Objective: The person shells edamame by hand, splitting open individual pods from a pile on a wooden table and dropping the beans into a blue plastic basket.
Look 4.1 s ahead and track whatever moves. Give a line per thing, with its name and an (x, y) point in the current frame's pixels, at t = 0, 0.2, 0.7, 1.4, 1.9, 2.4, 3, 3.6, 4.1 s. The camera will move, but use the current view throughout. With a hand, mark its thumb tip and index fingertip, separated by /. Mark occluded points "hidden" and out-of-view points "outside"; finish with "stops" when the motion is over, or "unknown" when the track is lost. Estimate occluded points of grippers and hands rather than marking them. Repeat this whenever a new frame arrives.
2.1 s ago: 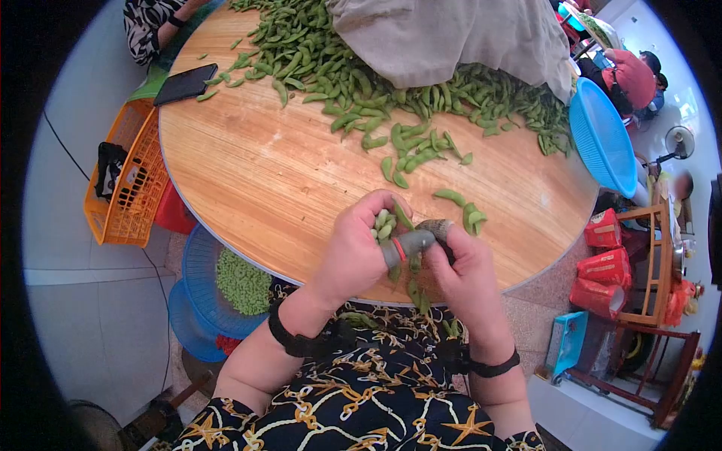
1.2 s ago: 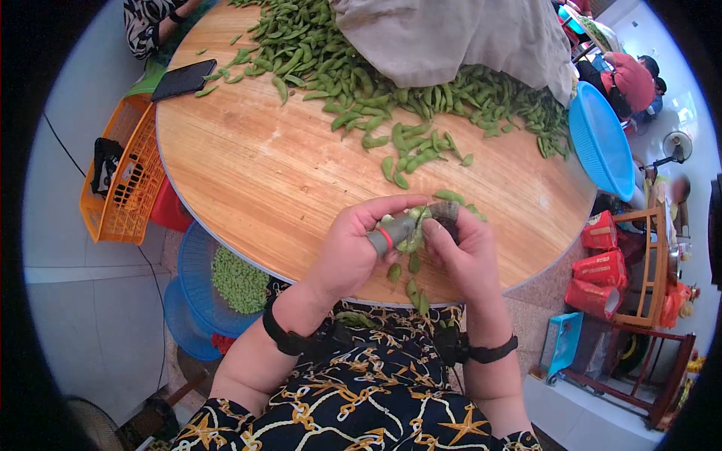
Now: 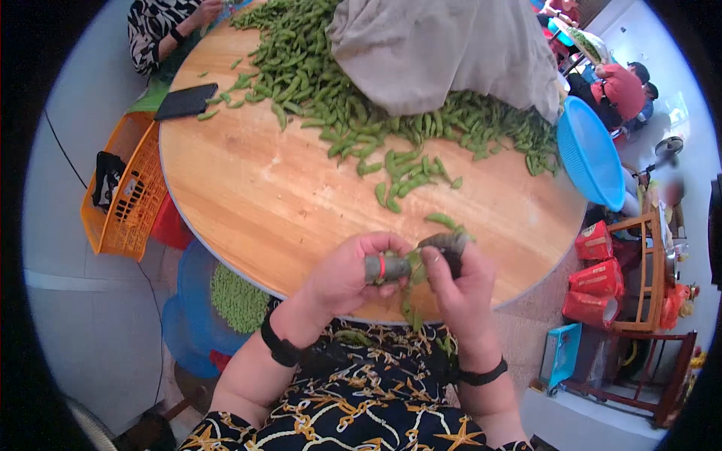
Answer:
split green edamame pod: (415, 266) (416, 267) (420, 267) (419, 261) (421, 266) (423, 273) (410, 289) hidden hidden
handful of shelled beans: hidden hidden hidden (386, 253) (383, 264) (389, 279) (371, 279) hidden hidden
green edamame pod: (467, 239) (467, 239) (467, 239) (467, 239) (467, 239) (467, 239) (467, 239) (432, 250) (404, 259)
left hand: (403, 259)/(412, 254) (401, 262)/(409, 256) (404, 265)/(409, 250) (404, 258)/(407, 246) (410, 269)/(414, 258) (416, 287)/(420, 268) (395, 291)/(389, 279) (178, 280)/(168, 256) (405, 266)/(411, 252)
right hand: (428, 253)/(430, 249) (424, 250)/(419, 253) (430, 236)/(425, 238) (438, 237)/(434, 240) (439, 242)/(435, 244) (434, 251)/(429, 249) (427, 259)/(419, 263) (476, 241)/(476, 237) (426, 277)/(417, 287)

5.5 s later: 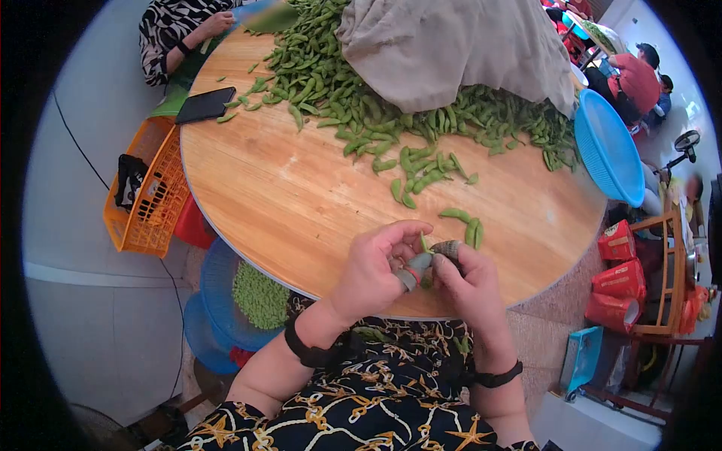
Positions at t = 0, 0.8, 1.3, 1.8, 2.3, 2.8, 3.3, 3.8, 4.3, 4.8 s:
green edamame pod: (424, 245) (424, 274) (427, 278) (435, 286) (429, 280) hidden hidden hidden hidden hidden
plump green edamame pod: (470, 232) (470, 232) (470, 232) (470, 232) (470, 232) (470, 232) (470, 232) (470, 232) (470, 232) (451, 252)
slender green edamame pod: (478, 235) (478, 235) (478, 235) (478, 235) (478, 235) (478, 235) (477, 235) (481, 227) (481, 227) (469, 257)
left hand: (426, 264)/(430, 229) (423, 256)/(422, 248) (430, 264)/(429, 257) (430, 277)/(434, 273) (433, 268)/(435, 255) (368, 211)/(377, 195) (416, 228)/(441, 231) (402, 221)/(429, 218) (403, 225)/(421, 222) (459, 266)/(469, 245)
right hand: (435, 260)/(432, 264) (435, 284)/(436, 274) (441, 282)/(443, 291) (444, 281)/(440, 292) (439, 274)/(439, 280) (490, 250)/(490, 237) (477, 242)/(477, 234) (431, 255)/(438, 243) (441, 310)/(447, 299) (480, 256)/(469, 249)

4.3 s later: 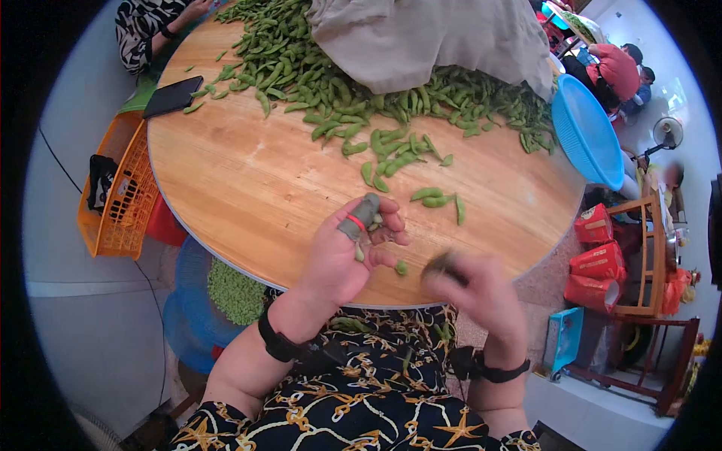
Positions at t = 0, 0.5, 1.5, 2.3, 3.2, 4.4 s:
plump green edamame pod: (437, 201) (430, 238) (412, 257) (414, 234) (405, 228) hidden
slender green edamame pod: (459, 210) (447, 241) (388, 204) hidden (363, 178) (412, 202)
left hand: (375, 209)/(394, 205) (437, 251)/(447, 228) (405, 245)/(407, 249) (409, 252)/(410, 266) (402, 214)/(399, 218) (392, 231)/(409, 218)
right hand: (420, 298)/(426, 285) (459, 240)/(446, 232) (429, 254)/(414, 268) (442, 253)/(429, 218) (419, 229)/(409, 246) (421, 231)/(426, 228)

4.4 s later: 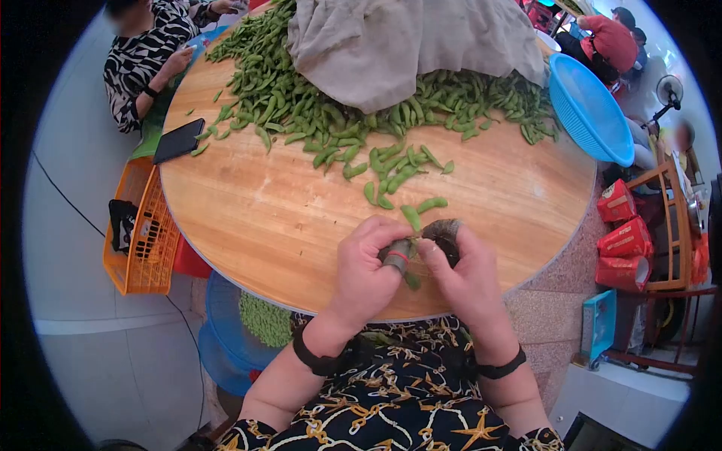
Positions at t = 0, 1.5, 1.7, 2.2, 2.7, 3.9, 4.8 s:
curved green edamame pod: (431, 204) (408, 249) (404, 241) (392, 220) hidden hidden hidden
left hand: (397, 248)/(412, 234) (404, 239)/(404, 234) (415, 248)/(416, 240) (385, 234)/(377, 212) (319, 229)/(323, 211) (372, 242)/(377, 231) (384, 248)/(384, 240)
right hand: (424, 245)/(430, 241) (429, 258)/(424, 279) (425, 256)/(420, 270) (409, 231)/(408, 250) (400, 215)/(408, 210) (406, 287)/(400, 280) (421, 256)/(407, 274)

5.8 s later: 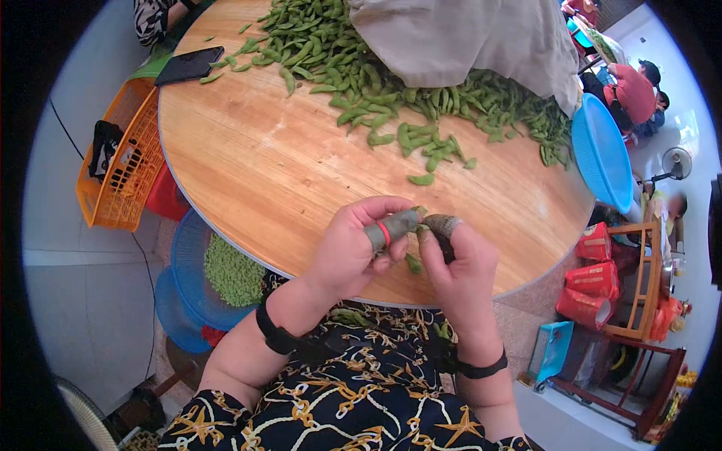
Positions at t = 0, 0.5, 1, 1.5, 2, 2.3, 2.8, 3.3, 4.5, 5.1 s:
short curved edamame pod: (421, 180) (423, 179) (419, 198) hidden hidden hidden hidden hidden hidden hidden
left hand: (404, 221)/(410, 208) (420, 249)/(431, 248) (421, 218)/(415, 194) (424, 211)/(429, 205) (427, 223)/(425, 223) (444, 236)/(441, 221) (427, 222)/(431, 206) (407, 202)/(409, 193) (454, 268)/(452, 244) (400, 191)/(412, 174)
right hand: (427, 235)/(433, 225) (440, 191)/(447, 182) (436, 194)/(446, 195) (446, 228)/(434, 244) (442, 238)/(428, 245) (439, 238)/(425, 239) (430, 236)/(428, 240) (421, 220)/(430, 219) (468, 247)/(460, 258) (474, 253)/(469, 251)

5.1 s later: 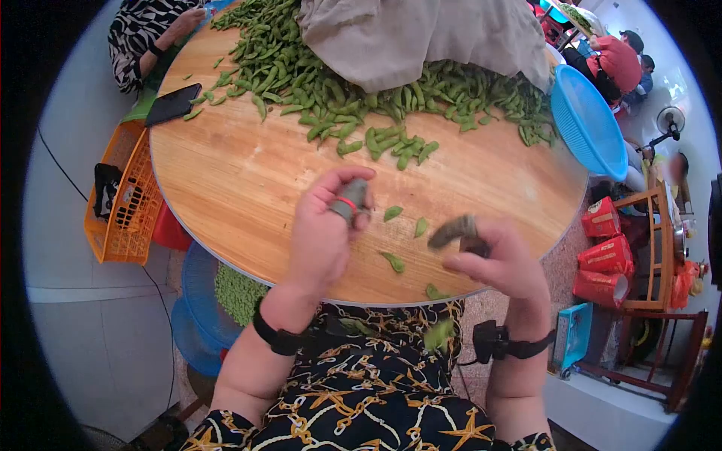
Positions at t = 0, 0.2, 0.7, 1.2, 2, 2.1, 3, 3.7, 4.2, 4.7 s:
left hand: (362, 192)/(371, 175) (357, 192)/(366, 174) (395, 235)/(413, 225) (381, 206)/(388, 200) (390, 229)/(414, 196) (395, 226)/(411, 194) (372, 206)/(381, 208) (387, 216)/(391, 204) (321, 188)/(325, 173) (348, 230)/(355, 219)
right hand: (445, 243)/(442, 242) (430, 235)/(439, 225) (443, 155)/(449, 144) (404, 232)/(409, 228) (415, 211)/(428, 212) (415, 209)/(417, 218) (397, 220)/(385, 233) (396, 222)/(385, 232) (352, 183)/(358, 200) (357, 190)/(366, 192)

